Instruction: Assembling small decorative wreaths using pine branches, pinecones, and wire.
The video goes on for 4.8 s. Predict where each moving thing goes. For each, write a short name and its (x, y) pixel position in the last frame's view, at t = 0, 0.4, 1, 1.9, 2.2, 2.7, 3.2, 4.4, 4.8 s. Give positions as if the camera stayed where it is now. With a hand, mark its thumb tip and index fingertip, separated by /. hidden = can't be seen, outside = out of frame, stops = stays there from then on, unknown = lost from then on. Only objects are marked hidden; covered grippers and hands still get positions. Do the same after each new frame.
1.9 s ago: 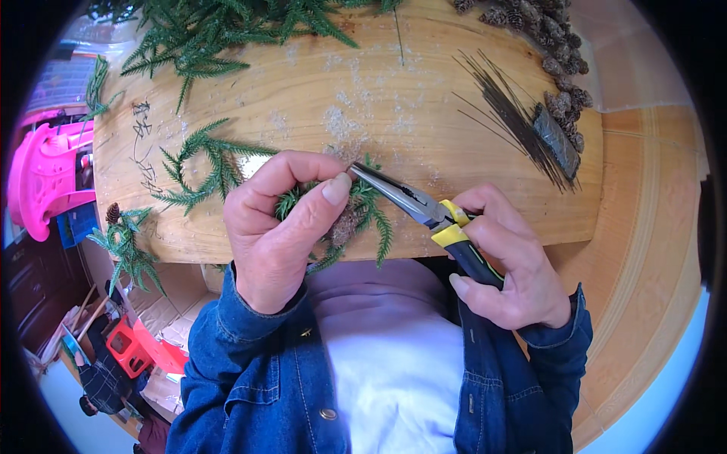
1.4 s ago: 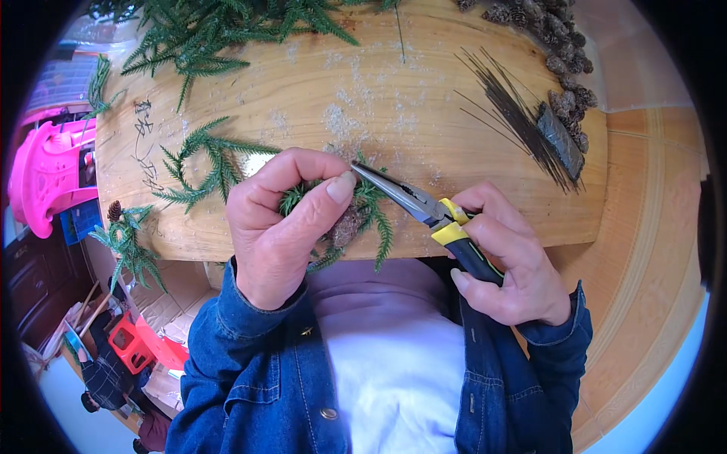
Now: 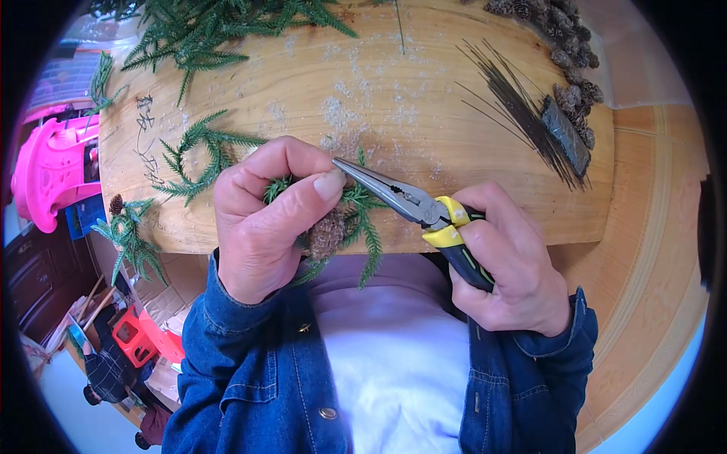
yellow and black needle-nose pliers: (437, 217) (441, 218) (438, 228) (438, 224) (448, 236) (454, 238) (445, 234) (433, 230) (430, 228)
small pine wreath with pinecone: (323, 212) (327, 215) (330, 227) (324, 224) (322, 228) (325, 225) (327, 221) (320, 200) (322, 201)
left hand: (333, 177)/(335, 172) (335, 185)/(339, 178) (326, 181)/(332, 168) (309, 197)/(324, 175) (308, 202)/(310, 170) (320, 205)/(316, 163) (325, 203)/(326, 159) (318, 195)/(287, 170) (319, 197)/(294, 173)
right hand: (466, 258)/(456, 236) (464, 264)/(466, 243) (459, 265)/(461, 250) (459, 297)/(456, 255) (481, 328)/(465, 271) (496, 328)/(476, 271) (488, 316)/(470, 268) (460, 320)/(450, 261) (456, 302)/(451, 263)

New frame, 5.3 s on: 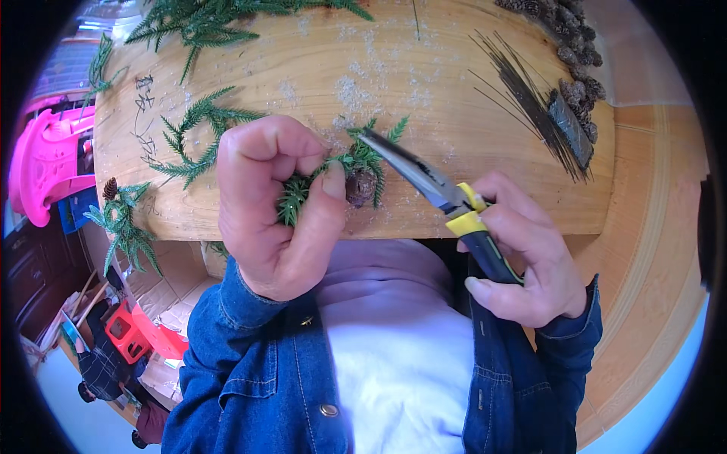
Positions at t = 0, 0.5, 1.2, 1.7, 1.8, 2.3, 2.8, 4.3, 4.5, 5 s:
yellow and black needle-nose pliers: (460, 204) (465, 184) (465, 167) (486, 151) (495, 143) (495, 117) stops
small pine wreath with pinecone: (331, 178) (137, 174) (89, 167) (164, 155) stops
small pine branch ring: (201, 136) (201, 136) (201, 136) (201, 136) (200, 128) (217, 148) (316, 183) (457, 158) (439, 144) (410, 157)
left hand: (328, 176)/(303, 141) (128, 193)/(97, 167) (75, 200)/(67, 182) (171, 138)/(163, 116) (178, 140)/(175, 122) (199, 145)/(189, 135) (288, 158)/(271, 122) (404, 152)/(406, 138) (394, 146)/(392, 140) (387, 156)/(384, 152)
right hand: (482, 293)/(475, 245) (477, 259)/(479, 228) (474, 233)/(481, 212) (487, 207)/(499, 188) (496, 194)/(510, 176) (499, 166)/(512, 144) (351, 197)/(344, 149) (464, 177)/(468, 136) (544, 149)/(544, 139) (536, 104)/(544, 110)

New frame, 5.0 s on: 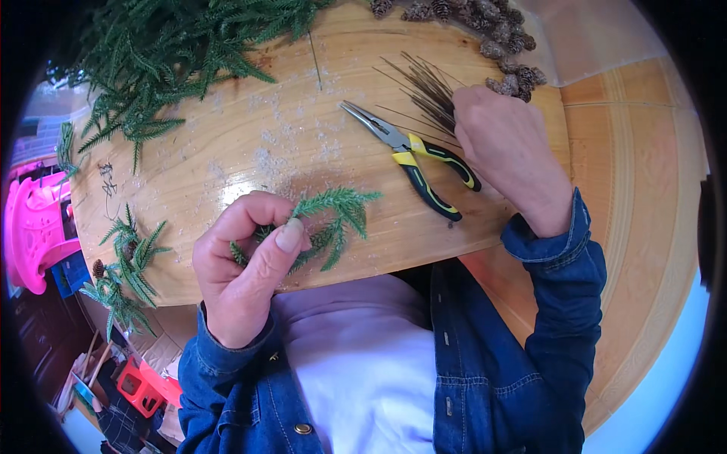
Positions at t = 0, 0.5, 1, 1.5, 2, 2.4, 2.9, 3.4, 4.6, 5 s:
small pine branch ring: (309, 226) (312, 187) stops
small brown pinecone: hidden hidden hidden hidden (393, 107) (384, 122) (364, 139) (378, 195) (377, 210) (396, 210)
small brown pinecone: hidden hidden hidden hidden (423, 79) (406, 88) (316, 34) stops
thin brown wire piece: hidden hidden (464, 132) (477, 153) (478, 193) (432, 123) (412, 105) (359, 184) (393, 216) (395, 203)
left hand: (291, 228)/(295, 219) (258, 168)/(244, 132) (371, 32)/(367, 16) outside (368, 101)/(381, 87) (358, 131)/(374, 113) (346, 148)/(364, 124) (362, 215)/(375, 180) (370, 226)/(374, 180) (377, 212)/(388, 181)
right hand: (463, 114)/(473, 117) (460, 108)/(469, 110) (474, 135)/(490, 144) (484, 157)/(496, 163) (480, 201)/(487, 201) (442, 150)/(438, 160) (430, 145)/(423, 151) (397, 227)/(407, 226) (413, 234)/(426, 237) (420, 236)/(431, 239)

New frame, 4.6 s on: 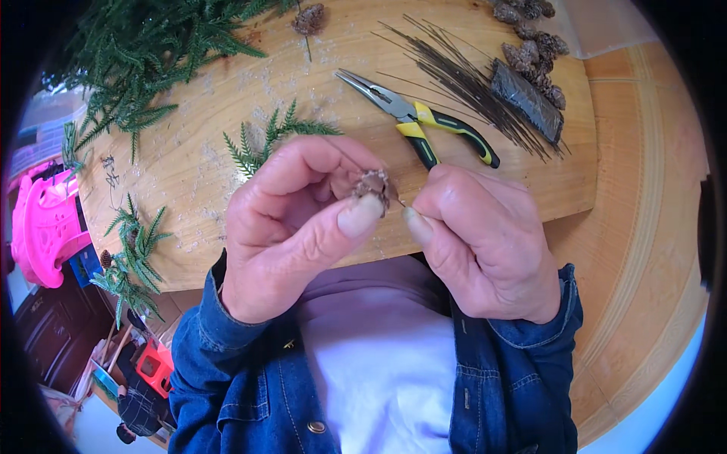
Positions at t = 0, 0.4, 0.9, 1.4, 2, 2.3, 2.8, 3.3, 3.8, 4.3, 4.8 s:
small brown pinecone: (370, 191) (396, 190) (381, 191) (382, 222) (400, 236) (391, 245) (389, 259) (385, 246) (362, 225) (370, 240) (371, 243)
thin brown wire piece: (392, 197) (395, 181) (390, 202) (386, 224) (407, 227) (389, 235) (394, 239) (409, 229) (383, 235) (384, 255) (384, 239)
left hand: (358, 211)/(369, 156) (370, 193)/(388, 156) (353, 167)/(376, 154) (370, 180)/(392, 203) (406, 269)/(398, 216) (395, 261)/(391, 216) (406, 284)/(400, 239) (413, 275)/(403, 219) (383, 255)/(368, 210) (377, 261)/(370, 219) (361, 253)/(361, 225)
right hand: (415, 218)/(431, 222) (425, 220)/(438, 224) (419, 228)/(436, 231) (433, 256)/(455, 263) (450, 270)/(473, 273) (449, 274)/(468, 267) (388, 220)/(398, 217) (416, 219)/(434, 234) (412, 239)/(417, 225) (382, 256)/(404, 249) (372, 251)/(396, 251)

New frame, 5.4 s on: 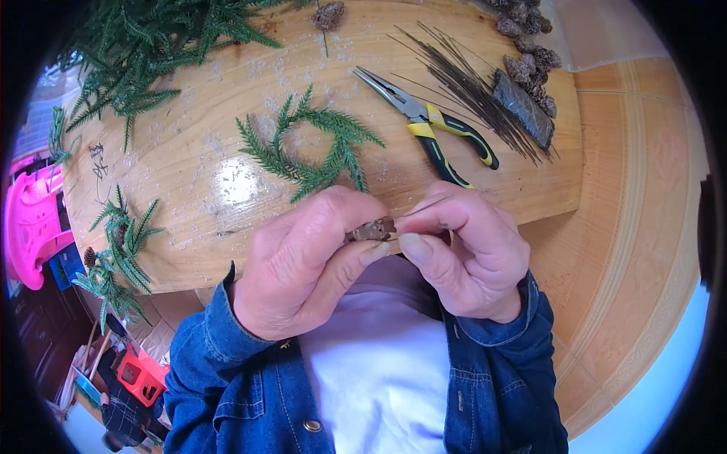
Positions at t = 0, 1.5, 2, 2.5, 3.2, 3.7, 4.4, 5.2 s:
small brown pinecone: (374, 230) (382, 233) (376, 235) (389, 239) (398, 266) (388, 261) (389, 245) (371, 245)
thin brown wire piece: (400, 221) (399, 220) (397, 230) (427, 231) (418, 268) (408, 243) (411, 231) (401, 228)
left hand: (373, 254)/(379, 220) (381, 249)/(393, 219) (379, 249)/(387, 228) (394, 259)/(396, 238) (386, 278)/(402, 259) (375, 270)/(378, 237) (364, 263)/(372, 242) (359, 254)/(359, 227)
right hand: (396, 242)/(410, 223) (413, 237)/(411, 227) (394, 256)/(405, 221) (399, 253)/(424, 225) (401, 272)/(425, 265) (393, 260)/(413, 257) (395, 233)/(407, 240) (381, 259)/(377, 226)

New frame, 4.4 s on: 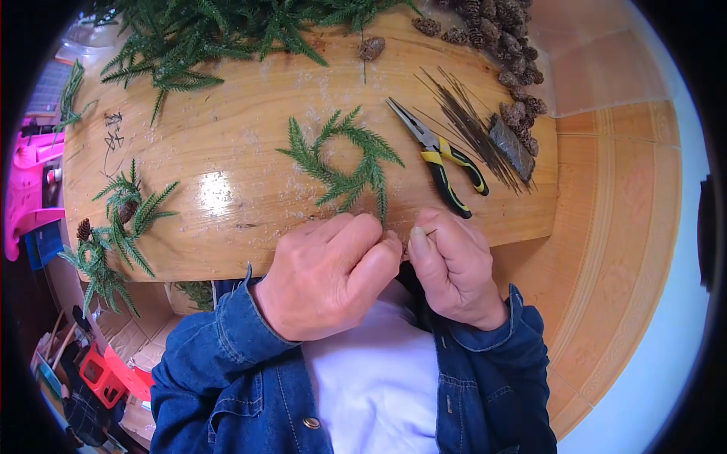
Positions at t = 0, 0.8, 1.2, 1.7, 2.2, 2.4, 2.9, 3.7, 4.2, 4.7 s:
small pine branch ring: (341, 157) (341, 157) (341, 157) (341, 157) (353, 172) (363, 188) (365, 190) (387, 210) (383, 217) (391, 218)
small brown pinecone: (402, 247) (388, 246) (416, 244) (433, 236) (414, 249) (400, 226) (398, 222) (397, 229) (402, 225) (408, 232)
thin brown wire piece: (423, 236) (414, 233) (433, 229) (459, 215) (402, 223) (392, 205) (378, 196) (370, 202) (374, 200) (381, 198)
left hand: (377, 264)/(391, 243) (376, 254)/(386, 227) (386, 262)/(406, 222) (323, 138)/(313, 112) (339, 164)/(327, 145) (353, 175)/(341, 162) (351, 179)/(343, 176) (370, 232)/(376, 212) (387, 247)/(378, 217) (383, 240)/(383, 215)
right hand: (411, 237)/(418, 244) (394, 260)/(391, 232) (409, 251)/(414, 226) (433, 242)/(436, 220) (411, 256)/(418, 227) (393, 243)/(400, 214) (395, 230)/(398, 210) (397, 240)/(383, 205) (395, 243)/(395, 208) (390, 259)/(435, 182)

